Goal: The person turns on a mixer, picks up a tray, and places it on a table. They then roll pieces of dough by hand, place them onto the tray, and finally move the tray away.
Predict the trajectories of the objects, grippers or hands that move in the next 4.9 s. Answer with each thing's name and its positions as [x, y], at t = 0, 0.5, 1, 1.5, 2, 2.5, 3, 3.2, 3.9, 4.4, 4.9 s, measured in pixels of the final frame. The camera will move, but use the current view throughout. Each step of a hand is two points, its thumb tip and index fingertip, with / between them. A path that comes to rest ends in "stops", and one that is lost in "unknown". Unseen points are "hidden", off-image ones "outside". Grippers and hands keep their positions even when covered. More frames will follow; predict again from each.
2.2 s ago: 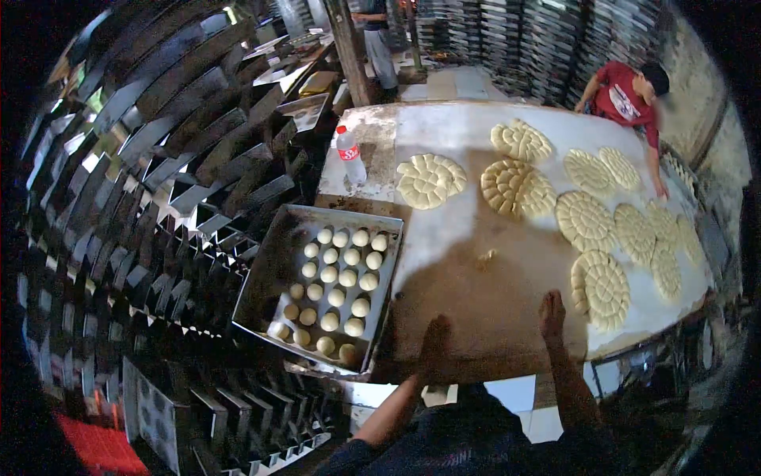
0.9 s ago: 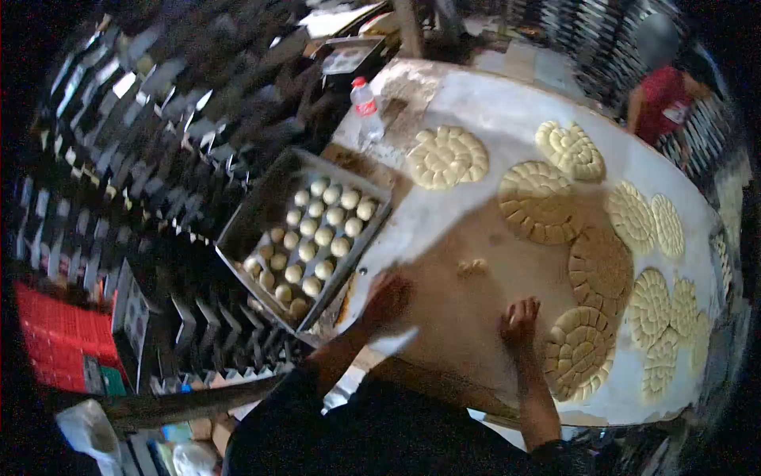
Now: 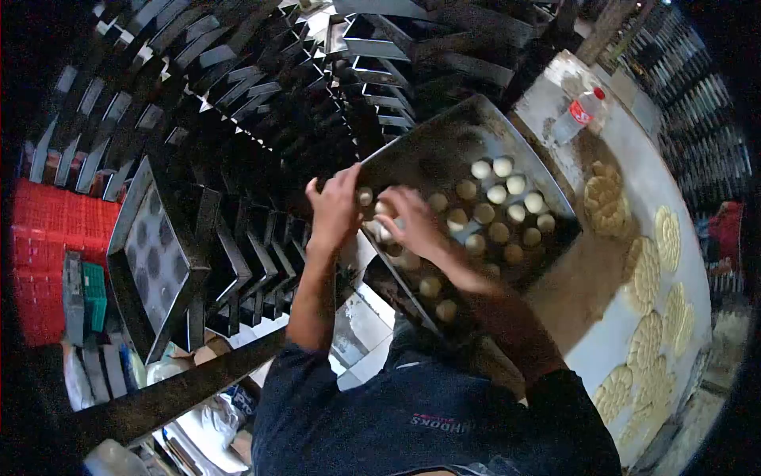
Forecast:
dough ball: [348, 194] [365, 197] stops
dough ball: hidden hidden [595, 205] [552, 284] [514, 326] [553, 349] [536, 346] [520, 325] [407, 197] [389, 183] [389, 183]
dough ball: hidden hidden [572, 192] [540, 275] [566, 377] [554, 363] [552, 364] [585, 369] [571, 325] [471, 246] [404, 196]
left hand: [355, 199]/[358, 172] [595, 264]/[604, 253] [614, 203]/[609, 203] [559, 291]/[559, 286] [530, 344]/[526, 330] [563, 364]/[565, 355] [548, 351]/[551, 346] [540, 342]/[543, 332] [435, 216]/[435, 201] [412, 206]/[404, 179] [602, 192]/[601, 185]
right hand: [387, 218]/[389, 205] [603, 314]/[606, 316] [593, 378]/[593, 380] [595, 372]/[593, 372] [573, 386]/[574, 382] [578, 370]/[579, 369] [577, 369]/[584, 363] [594, 367]/[598, 364] [563, 325]/[566, 316] [477, 246]/[482, 233] [575, 380]/[575, 381]

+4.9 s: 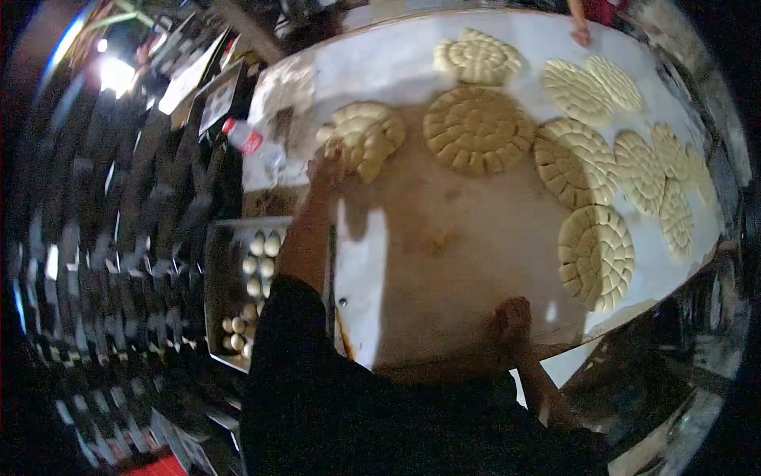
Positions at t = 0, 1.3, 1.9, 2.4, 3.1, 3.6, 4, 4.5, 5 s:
dough ball: [327, 161] [393, 331] [450, 321] [431, 323] [347, 320] [216, 314] [225, 306] stops
dough ball: [338, 161] [492, 317] [494, 315] [507, 304] [526, 284] [234, 307] stops
dough ball: hidden hidden hidden hidden hidden hidden hidden [359, 151] [387, 282]
dough ball: hidden hidden hidden hidden hidden hidden hidden [366, 152] [401, 268]
left hand: [335, 148]/[333, 142] [396, 338]/[391, 333] [465, 310]/[459, 302] [446, 315]/[442, 309] [330, 334]/[328, 321] [220, 320]/[211, 309] [314, 235]/[317, 220] [364, 141]/[362, 138] [389, 271]/[392, 262]
right hand: [492, 310]/[497, 310] [475, 322]/[492, 308] [486, 314]/[490, 303] [495, 302]/[497, 294] [507, 281]/[509, 278] [228, 319]/[223, 308] [399, 249]/[406, 248] [519, 307]/[523, 305] [506, 284]/[510, 280]

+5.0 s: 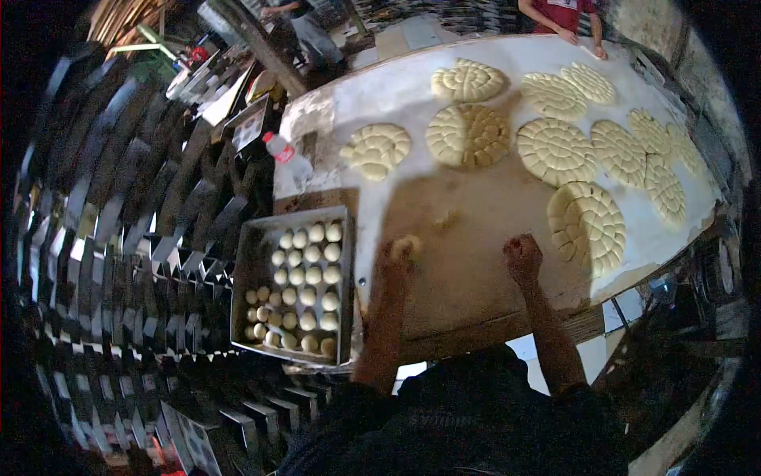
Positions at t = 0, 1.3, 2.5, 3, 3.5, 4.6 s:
dough ball: [400, 249] [405, 274] [253, 280] stops
dough ball: [411, 244] [519, 253] [300, 258] [266, 274] stops
dough ball: hidden hidden hidden hidden [358, 173] [394, 318]
dough ball: hidden hidden hidden hidden [371, 170] [517, 282]
left hand: [402, 249]/[404, 243] [431, 273]/[426, 271] [259, 282]/[253, 273] [323, 245]/[309, 226] [383, 161]/[370, 156] [407, 312]/[399, 302]
right hand: [504, 250]/[507, 247] [508, 251]/[509, 241] [282, 268]/[279, 259] [362, 232]/[364, 229] [523, 269]/[529, 261] [516, 276]/[523, 273]

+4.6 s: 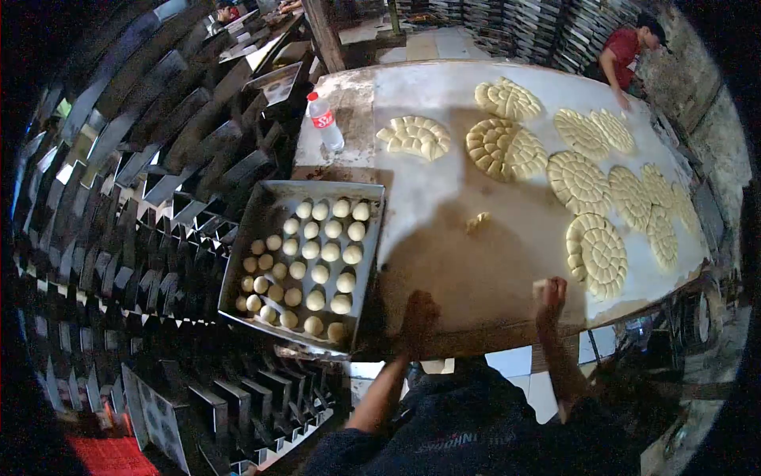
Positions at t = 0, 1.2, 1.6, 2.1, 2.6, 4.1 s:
dough ball: [421, 309] [421, 262] [434, 312] [264, 225] stops
dough ball: [542, 290] [535, 252] [535, 273] [280, 208] [279, 222] [279, 222]
left hand: [436, 304]/[427, 294] [443, 261]/[441, 257] [447, 308]/[449, 291] [269, 235]/[258, 219] [375, 202]/[368, 185] [434, 292]/[422, 282]
right hand: [540, 286]/[544, 285] [530, 244]/[532, 242] [521, 267]/[525, 268] [258, 215]/[259, 201] [425, 197]/[428, 196] [477, 284]/[483, 279]

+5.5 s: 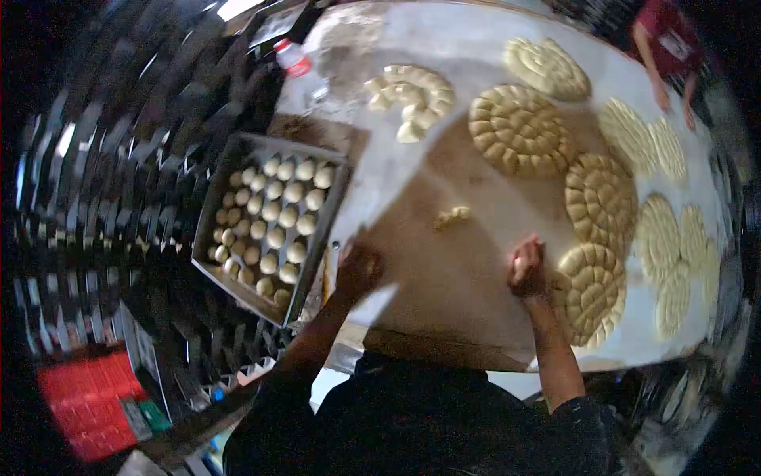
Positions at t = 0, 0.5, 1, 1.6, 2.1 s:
dough ball: [361, 267] [369, 298] [245, 155] stops
dough ball: [521, 263] [525, 303] [251, 154] [259, 159] [259, 159]
left hand: [392, 269]/[388, 261] [360, 300]/[369, 282] [238, 165]/[233, 149] [166, 360]/[187, 349] [166, 379]/[167, 375]
right hand: [506, 258]/[514, 251] [503, 289]/[509, 292] [216, 168]/[220, 159] [387, 157]/[402, 145] [441, 216]/[450, 209]

